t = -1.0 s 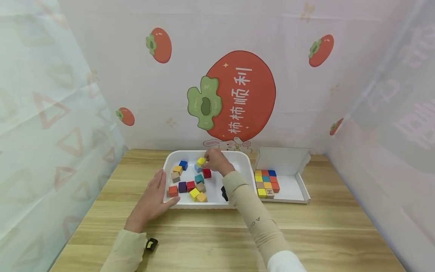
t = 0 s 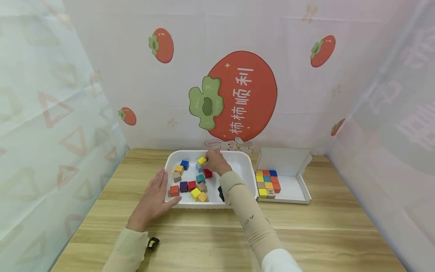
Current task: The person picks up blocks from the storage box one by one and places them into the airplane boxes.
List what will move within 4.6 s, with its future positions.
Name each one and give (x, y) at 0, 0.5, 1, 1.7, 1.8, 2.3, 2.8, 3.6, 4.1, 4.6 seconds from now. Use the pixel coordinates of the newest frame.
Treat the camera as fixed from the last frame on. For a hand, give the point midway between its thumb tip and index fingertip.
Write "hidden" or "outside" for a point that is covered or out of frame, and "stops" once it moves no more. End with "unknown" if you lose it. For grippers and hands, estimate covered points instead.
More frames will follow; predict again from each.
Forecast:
yellow block: (202, 161) (211, 154) (239, 160) (272, 181) (275, 183) (280, 188) (279, 191) stops
right hand: (202, 165) (211, 159) (240, 166) (274, 185) (276, 188) (282, 194) (280, 198) (283, 200) (281, 191) (241, 181)

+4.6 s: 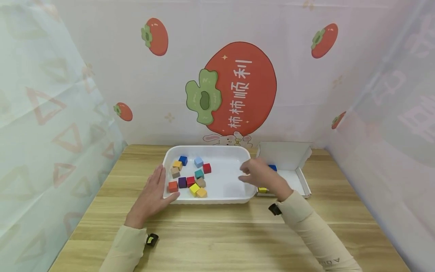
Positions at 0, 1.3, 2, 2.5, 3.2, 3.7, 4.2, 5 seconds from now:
light orange block: (201, 193) (201, 193) (212, 184) (236, 177) (282, 169) stops
right hand: (240, 177) (199, 194) (211, 188) (236, 181) (284, 171) (284, 172) (282, 173) (271, 169)

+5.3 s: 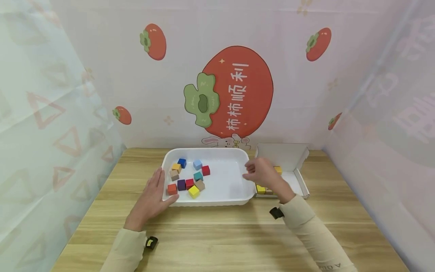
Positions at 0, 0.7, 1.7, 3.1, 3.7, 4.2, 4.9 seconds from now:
plain wooden block: (200, 185) (200, 185) (201, 184) (265, 172) (282, 176) stops
right hand: (244, 174) (202, 187) (199, 186) (266, 174) (283, 179) (281, 177) (275, 168)

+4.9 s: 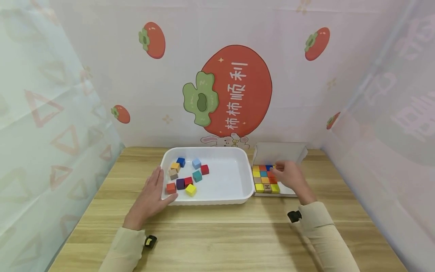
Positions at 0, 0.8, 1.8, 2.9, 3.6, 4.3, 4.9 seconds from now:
yellow block: (191, 190) (191, 190) (191, 188) (217, 179) (250, 176) (280, 174) (283, 180)
right hand: (273, 168) (209, 185) (189, 193) (217, 182) (251, 179) (281, 176) (285, 182)

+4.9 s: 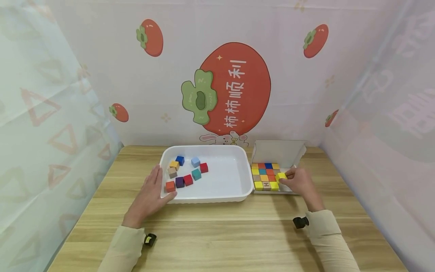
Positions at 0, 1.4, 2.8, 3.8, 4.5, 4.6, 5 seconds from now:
red block: (204, 168) (204, 168) (203, 167) (222, 158) (261, 165) (266, 166) (279, 174)
right hand: (284, 180) (252, 163) (205, 168) (224, 159) (264, 167) (270, 168) (283, 176)

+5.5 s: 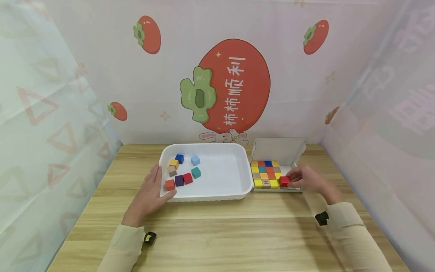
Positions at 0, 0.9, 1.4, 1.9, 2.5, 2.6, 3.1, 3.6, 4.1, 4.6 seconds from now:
teal block: (196, 173) (196, 173) (196, 173) (196, 173) (196, 173) (196, 173) (195, 171) (198, 170) (220, 170) (251, 170)
right hand: (288, 184) (285, 184) (262, 174) (220, 176) (199, 172) (197, 172) (194, 174) (197, 173) (218, 173) (251, 172)

